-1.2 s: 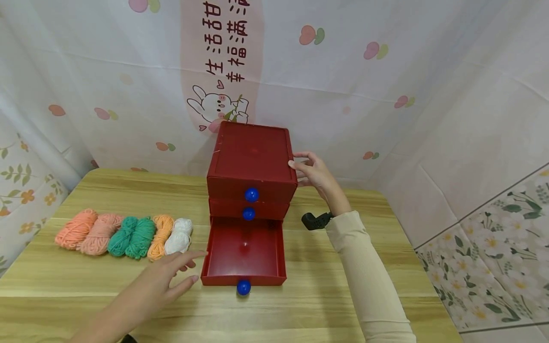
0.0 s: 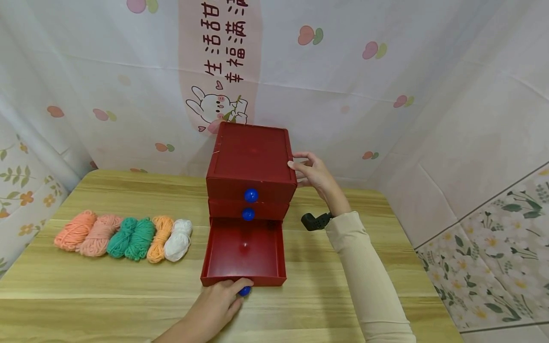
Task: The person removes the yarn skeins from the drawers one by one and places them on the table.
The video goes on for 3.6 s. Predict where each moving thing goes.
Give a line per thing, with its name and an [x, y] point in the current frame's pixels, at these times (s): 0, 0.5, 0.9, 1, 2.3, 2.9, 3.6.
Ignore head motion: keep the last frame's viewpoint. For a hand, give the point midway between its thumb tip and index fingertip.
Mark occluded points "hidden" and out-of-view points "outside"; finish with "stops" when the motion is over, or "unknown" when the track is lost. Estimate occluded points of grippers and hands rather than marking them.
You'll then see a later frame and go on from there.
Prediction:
red drawer with blue knob: [244, 257] [243, 250] [244, 243] [244, 242] [247, 228] stops
left hand: [252, 294] [249, 282] [251, 271] [251, 269] [253, 241] [254, 231] [252, 233]

